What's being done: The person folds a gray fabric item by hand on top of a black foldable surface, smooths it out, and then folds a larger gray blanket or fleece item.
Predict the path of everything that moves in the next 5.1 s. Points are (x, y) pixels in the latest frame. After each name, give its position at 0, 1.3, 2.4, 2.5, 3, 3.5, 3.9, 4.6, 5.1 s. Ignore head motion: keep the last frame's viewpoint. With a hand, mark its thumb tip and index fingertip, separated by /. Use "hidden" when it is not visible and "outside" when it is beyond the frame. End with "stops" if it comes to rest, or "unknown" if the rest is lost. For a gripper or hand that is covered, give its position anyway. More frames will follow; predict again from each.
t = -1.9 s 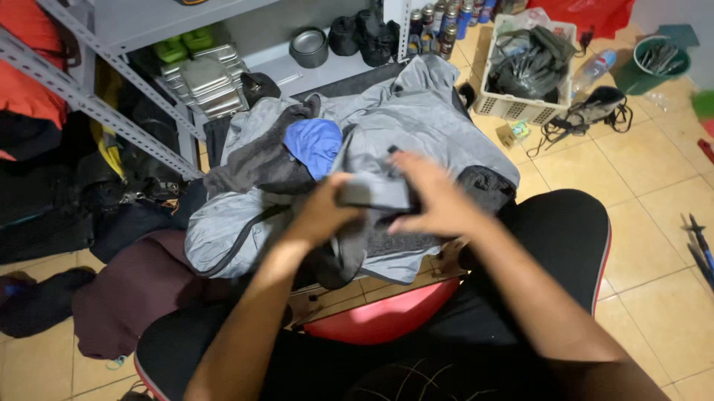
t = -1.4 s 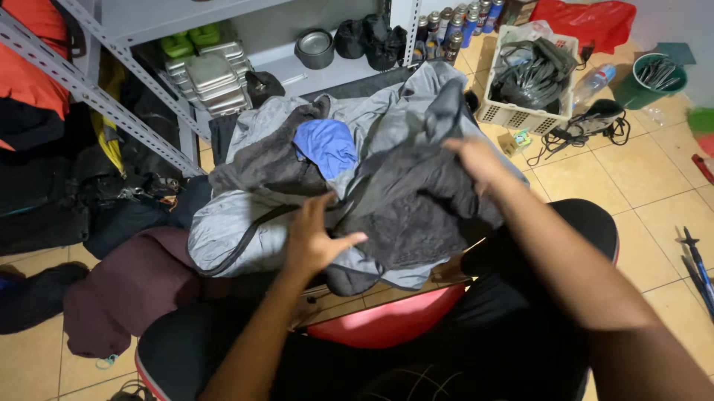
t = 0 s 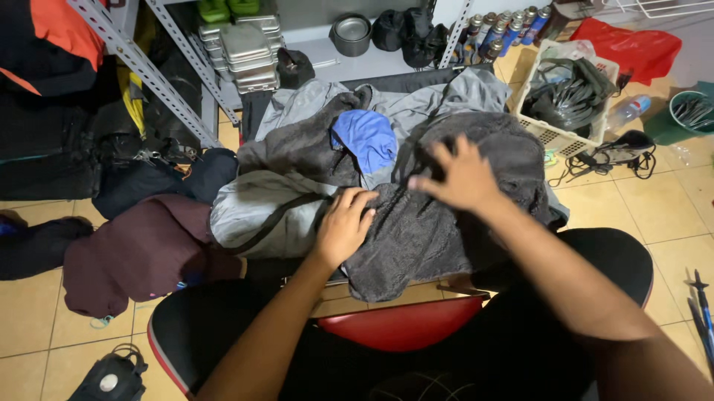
gray fleece-lined sleeping bag: (385, 187) (409, 177) (398, 174) (398, 177) (392, 192) (387, 176) (388, 175) (398, 180) (388, 185)
left hand: (372, 213)/(376, 196) (362, 181)/(355, 141) (353, 168)/(342, 145) (341, 187)/(333, 133) (271, 180)/(291, 163) (291, 136)/(296, 115) (275, 154)/(282, 130) (270, 211)/(265, 192) (379, 174)/(386, 119)
right hand: (408, 184)/(432, 149) (471, 182)/(486, 161) (440, 188)/(441, 148) (437, 188)/(427, 130) (490, 150)/(480, 137) (466, 114)/(477, 99) (459, 145)/(465, 126) (536, 154)/(518, 150) (452, 183)/(443, 162)

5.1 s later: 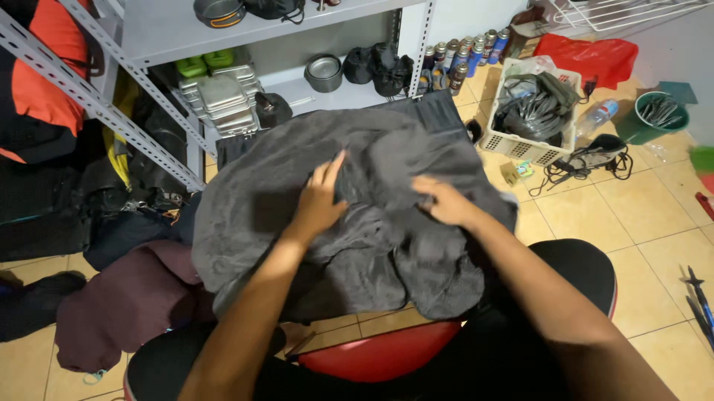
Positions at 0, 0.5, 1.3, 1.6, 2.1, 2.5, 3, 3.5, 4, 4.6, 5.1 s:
gray fleece-lined sleeping bag: (355, 214) (350, 214) (345, 207) (344, 204) (344, 200) (353, 172) (360, 197) (360, 188) (356, 205) (355, 189) (352, 211)
left hand: (344, 204)/(343, 154) (334, 129)/(337, 104) (341, 189)/(347, 164) (344, 201)/(336, 161) (376, 264)/(366, 217) (334, 175)/(320, 143) (365, 242)/(366, 222) (317, 212)/(335, 194) (358, 305)/(371, 301) (297, 238)/(298, 212) (374, 314)/(374, 252)
right hand: (418, 206)/(406, 186) (437, 216)/(456, 172) (436, 215)/(448, 201) (462, 173)/(453, 148) (450, 181)/(488, 172) (477, 153)/(475, 132) (467, 193)/(482, 169) (470, 164)/(467, 151) (431, 224)/(435, 206) (454, 211)/(443, 185) (413, 223)/(414, 194)

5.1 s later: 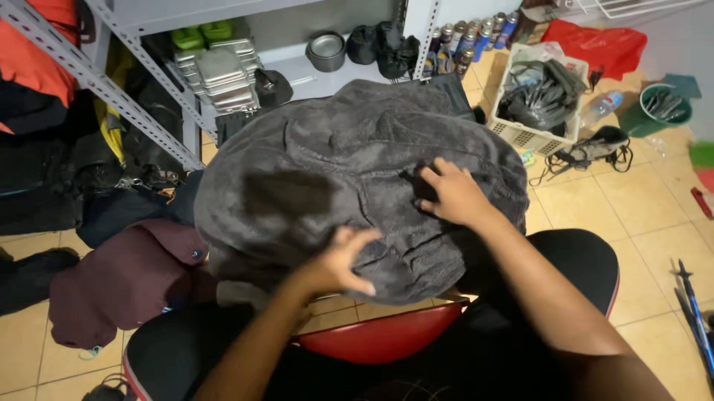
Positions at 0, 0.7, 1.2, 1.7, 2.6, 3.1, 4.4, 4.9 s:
gray fleece-lined sleeping bag: (359, 192) (371, 192) (365, 201) (374, 199) (364, 203) (345, 191) (368, 191) (377, 172)
left hand: (379, 296)/(380, 234) (285, 204)/(264, 182) (304, 198)/(292, 180) (324, 234)/(300, 203) (288, 212)/(247, 179) (191, 178)/(177, 155) (298, 247)/(233, 202) (314, 182)/(305, 150)
right hand: (421, 206)/(422, 177) (381, 177)/(377, 152) (393, 164)/(388, 150) (422, 165)/(410, 144) (307, 168)/(316, 130) (390, 73)/(388, 49) (355, 245)/(347, 193) (476, 126)/(482, 89)

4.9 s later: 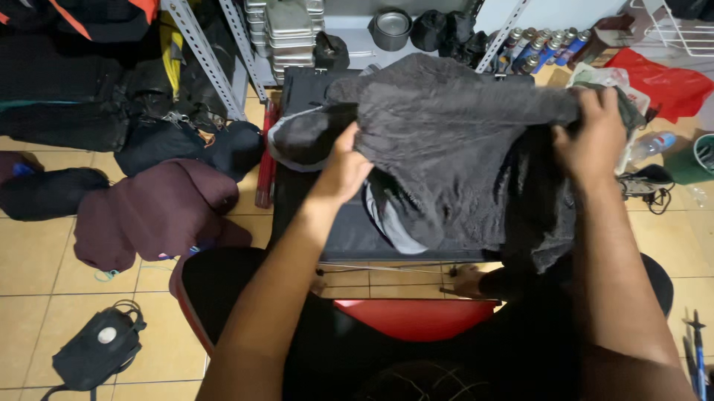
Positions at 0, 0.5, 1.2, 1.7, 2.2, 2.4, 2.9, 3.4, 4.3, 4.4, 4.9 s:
gray fleece-lined sleeping bag: (446, 156) (432, 167) (437, 150) (425, 160) (422, 170) (426, 176) (428, 182) (427, 192) (426, 188) (423, 184) (426, 177)
left hand: (384, 152)/(382, 118) (309, 178)/(289, 145) (332, 153)/(319, 116) (332, 162)/(311, 125) (326, 170)/(328, 155) (330, 161)/(329, 134) (342, 176)/(321, 121) (330, 180)/(305, 143) (321, 144)/(310, 129) (302, 134)/(292, 114) (349, 187)/(300, 146)
right hand: (555, 130)/(574, 93) (385, 267)/(388, 236) (408, 180)/(411, 166) (441, 151)/(457, 123) (464, 147)/(476, 133) (506, 125)/(501, 127) (449, 98)/(461, 66) (390, 145)/(395, 141) (379, 134)/(375, 131) (391, 113)/(386, 114) (352, 157)/(352, 107)

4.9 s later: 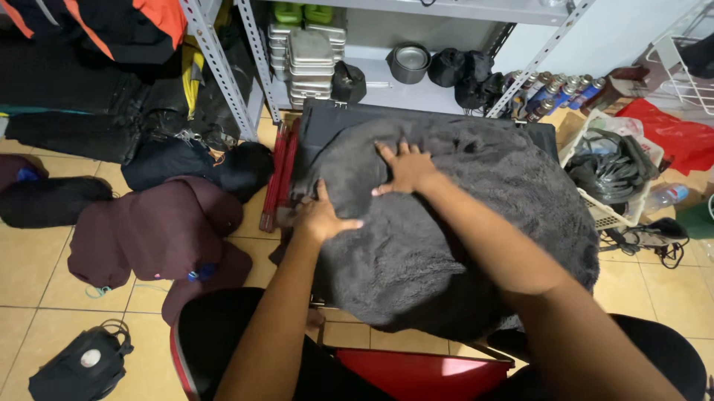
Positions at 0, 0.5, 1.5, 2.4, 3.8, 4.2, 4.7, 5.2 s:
gray fleece-lined sleeping bag: (446, 223) (432, 221) (421, 216) (422, 215) (442, 219) (440, 224) (429, 230) (442, 222)
left hand: (366, 226)/(319, 179) (327, 175)/(296, 149) (335, 207)/(306, 191) (336, 207)/(312, 191) (494, 148)/(475, 114) (471, 179)/(449, 146) (460, 209)/(452, 177) (486, 194)/(492, 161)
right hand: (371, 194)/(376, 143) (427, 97)/(435, 78) (535, 108)/(551, 109) (574, 138)/(595, 145) (544, 237)/(581, 217) (574, 271)/(589, 277) (517, 229)/(525, 214) (556, 219)/(577, 200)

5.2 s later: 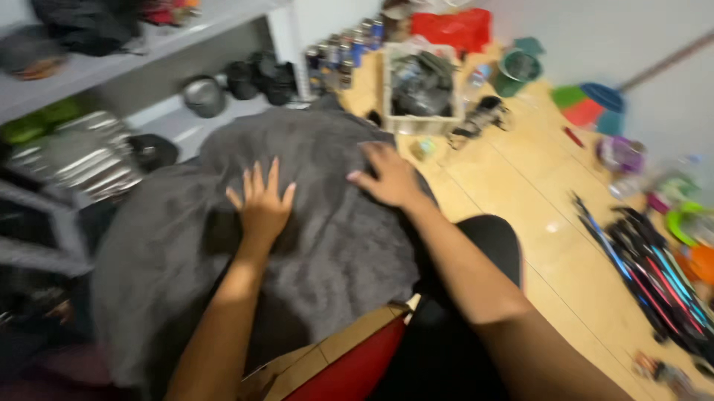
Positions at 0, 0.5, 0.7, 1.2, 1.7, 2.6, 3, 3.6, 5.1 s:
gray fleece-lined sleeping bag: (268, 239) (260, 233) (271, 217) (265, 227) (270, 225) (271, 238) (275, 234) (259, 221) (280, 259)
left hand: (293, 188)/(274, 160) (275, 265)/(274, 244) (261, 345)/(256, 281) (222, 353)/(212, 296) (214, 321)/(202, 296) (233, 337)/(226, 322) (251, 328)/(233, 279) (213, 273)/(179, 251) (131, 272)/(126, 281)
right hand: (351, 175)/(361, 146) (335, 221)/(334, 188) (352, 309)/(330, 247) (377, 264)/(350, 220) (390, 253)/(345, 218) (381, 268)/(391, 266) (357, 258)/(305, 208) (312, 231)/(293, 195) (351, 169)/(356, 153)

